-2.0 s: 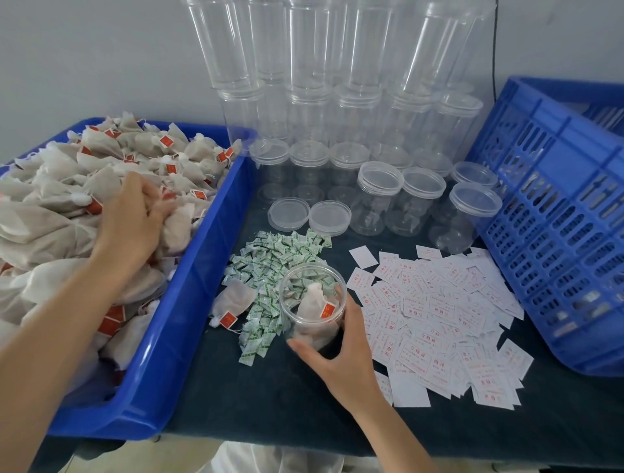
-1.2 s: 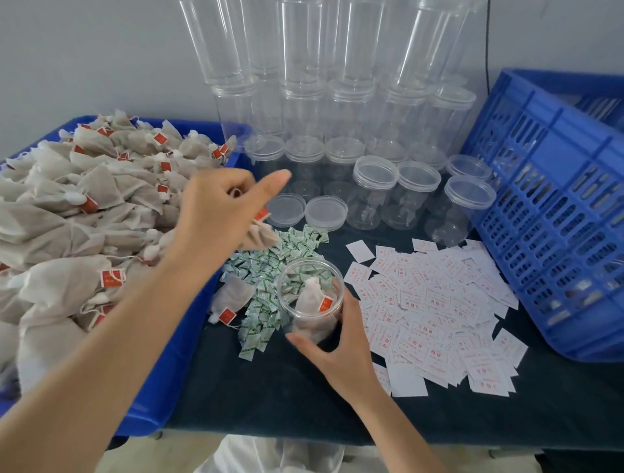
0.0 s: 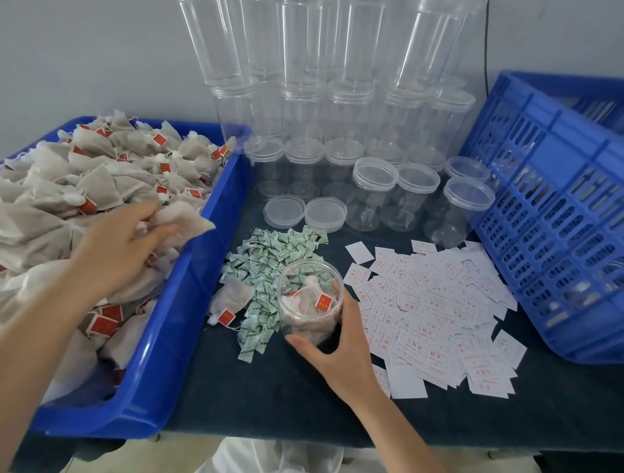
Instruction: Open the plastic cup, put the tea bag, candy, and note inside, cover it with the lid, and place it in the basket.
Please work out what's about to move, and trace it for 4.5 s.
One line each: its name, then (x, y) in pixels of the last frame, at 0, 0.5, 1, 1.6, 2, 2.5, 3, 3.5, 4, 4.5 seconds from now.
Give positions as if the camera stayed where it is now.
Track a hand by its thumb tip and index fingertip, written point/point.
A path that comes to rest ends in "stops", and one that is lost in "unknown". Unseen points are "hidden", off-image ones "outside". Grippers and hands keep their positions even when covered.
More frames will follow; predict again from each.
clear plastic cup: (310, 303) (316, 303) (313, 295) (310, 296) (312, 296) (311, 295) (311, 295) (311, 296) (307, 293) (383, 237)
tea bag with red tag: (181, 222) (318, 290) (316, 299) (314, 299) (316, 300) (315, 298) (315, 298) (315, 299) hidden hidden
green wrapped candy: hidden hidden hidden (330, 262) (315, 273) hidden hidden hidden hidden hidden
white paper note: (357, 277) (357, 277) hidden hidden hidden (352, 277) (352, 284) (354, 274) (301, 303) (375, 245)
left hand: (178, 226)/(165, 236) (332, 272)/(319, 254) (352, 325)/(289, 243) (341, 309)/(289, 252) (341, 310)/(293, 258) (341, 309)/(291, 255) (341, 309)/(292, 256) (341, 309)/(293, 258) (335, 313)/(296, 259) (418, 264)/(364, 188)
right hand: (288, 337)/(330, 279) (287, 338)/(328, 282) (336, 273)/(332, 266) (329, 261)/(331, 266) (315, 259)/(321, 265) (346, 287)/(347, 272) (347, 297)/(354, 290) (359, 272)/(360, 277) (308, 295)/(315, 310) (359, 255)/(370, 196)

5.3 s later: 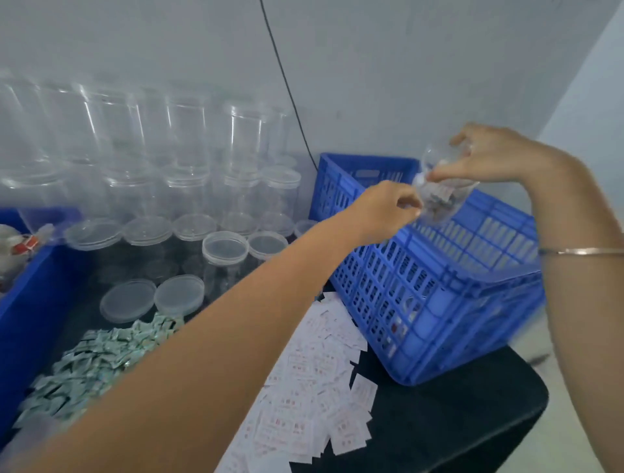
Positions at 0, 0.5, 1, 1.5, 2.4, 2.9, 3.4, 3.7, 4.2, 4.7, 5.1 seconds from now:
clear plastic cup: (246, 139) (246, 139) (246, 139) (246, 139) (257, 138) (178, 314) (163, 428) (159, 405) (167, 411) (157, 365) (163, 364)
translucent round lid: (247, 110) (247, 110) (247, 110) (247, 110) (256, 109) (166, 280) (131, 422) (136, 400) (148, 402) (145, 356) (148, 354)
left hand: (414, 208)/(417, 206) (411, 245)/(417, 227) (403, 250)/(417, 224) (241, 197)/(249, 184) (210, 183)/(208, 167) (212, 346)/(159, 279) outside/(161, 395) (195, 442)/(175, 367) (195, 448)/(184, 371) (194, 399)/(166, 330) (187, 406)/(161, 339)
right hand: (421, 178)/(449, 156) (398, 241)/(409, 250) (430, 246)/(437, 249) (329, 180)/(326, 172) (235, 141)/(291, 117) (153, 363)/(212, 255) (110, 464)/(171, 392) (126, 437)/(168, 374) (129, 445)/(170, 362) (139, 398)/(136, 338) (115, 403)/(168, 332)

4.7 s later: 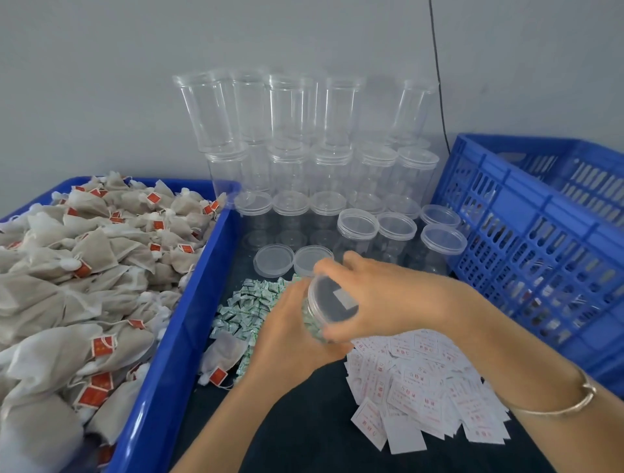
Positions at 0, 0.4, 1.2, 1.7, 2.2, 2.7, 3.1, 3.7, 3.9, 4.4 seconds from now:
clear plastic cup: (325, 310) (330, 311) (274, 314) (254, 310) (273, 299) (305, 354) (307, 349) stops
translucent round lid: (333, 297) (336, 296) (285, 244) (267, 249) (246, 258) stops
tea bag with red tag: hidden hidden hidden hidden hidden hidden hidden (274, 288) (303, 325) (316, 364)
left hand: (355, 345)/(335, 282) (351, 349)/(332, 289) (307, 344)/(270, 287) (290, 349)/(256, 286) (307, 320)/(259, 263) (165, 263)/(168, 252) (179, 277)/(179, 287) (289, 274)/(273, 291) (306, 301)/(304, 307) (184, 286)/(196, 274)
right hand: (322, 331)/(314, 284) (308, 329)/(334, 285) (273, 251)/(308, 249) (261, 262)/(278, 243) (279, 368)/(278, 277) (276, 410)/(310, 332) (278, 395)/(319, 325) stops

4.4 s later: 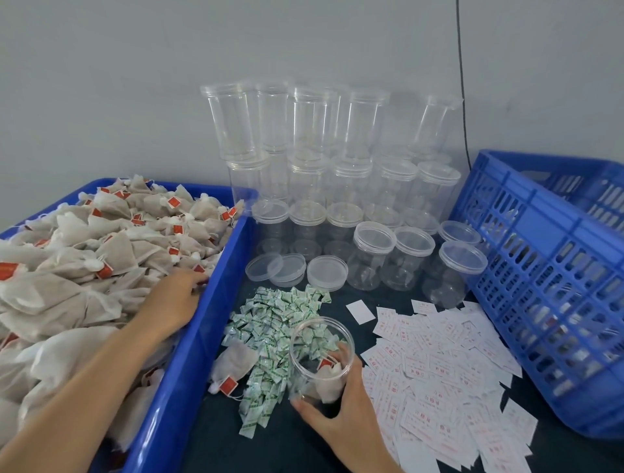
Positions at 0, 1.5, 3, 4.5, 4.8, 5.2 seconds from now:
tea bag with red tag: hidden (113, 250) (324, 362) (315, 362) stops
tea bag with red tag: hidden hidden (209, 253) (335, 369) stops
left hand: (200, 291)/(212, 280) (111, 299)/(112, 287) (203, 265)/(217, 245) (319, 284)/(315, 270) (194, 280)/(195, 266) (181, 279)/(188, 266)
right hand: (289, 407)/(335, 340) (287, 408)/(334, 340) (287, 410)/(334, 340) (288, 410)/(340, 340) (289, 410)/(339, 339) (289, 410)/(348, 342)

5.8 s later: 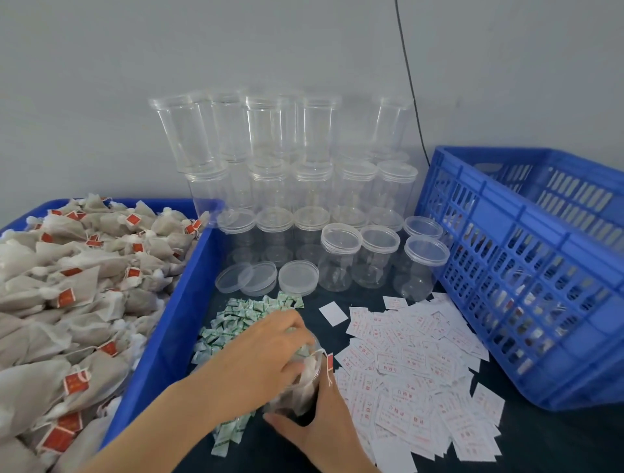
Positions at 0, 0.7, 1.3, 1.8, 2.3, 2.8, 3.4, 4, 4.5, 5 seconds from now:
clear plastic cup: (300, 382) (301, 388) (284, 409) (310, 386) (311, 384) (313, 383) (311, 383) (475, 272) (589, 130) hidden
tea bag with red tag: (309, 375) (321, 390) (304, 412) (318, 398) (333, 384) (334, 384) hidden hidden hidden hidden
tea bag with red tag: (295, 366) (292, 397) (275, 416) (307, 393) (308, 393) (308, 392) (306, 402) hidden hidden hidden
green wrapped candy: hidden hidden (307, 351) (302, 379) (296, 379) (297, 379) (295, 381) hidden hidden hidden
white paper note: (333, 313) (333, 313) (333, 313) (333, 313) (329, 313) (335, 296) (309, 389) (487, 272) hidden hidden
left hand: (309, 351)/(325, 332) (333, 442)/(301, 347) (307, 463)/(276, 374) (341, 414)/(305, 344) (342, 418)/(305, 346) (340, 423)/(309, 350) (340, 420)/(307, 349) (519, 321)/(483, 229) (549, 197)/(543, 187) (509, 221)/(524, 199)
right hand: (264, 421)/(302, 349) outside/(281, 401) (304, 356)/(302, 346) (312, 350)/(306, 330) (326, 308)/(336, 296) (331, 297)/(324, 296) (307, 377)/(292, 379) (450, 288)/(443, 233) (567, 115)/(623, 76) (503, 209)/(525, 210)

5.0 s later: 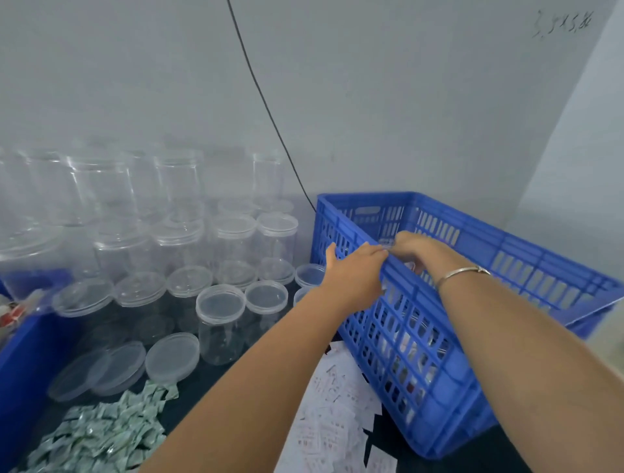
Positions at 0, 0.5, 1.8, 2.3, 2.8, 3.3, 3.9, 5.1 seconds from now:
clear plastic cup with lid: (276, 241) (276, 241) (279, 243) (183, 415) outside outside outside outside
left hand: (374, 275)/(385, 251) (362, 286)/(385, 245) (199, 309)/(198, 274) outside/(124, 404) outside outside/(165, 470) outside outside
right hand: (376, 257)/(394, 256) (396, 252)/(405, 256) (270, 240)/(278, 229) (199, 431)/(186, 387) outside outside outside outside

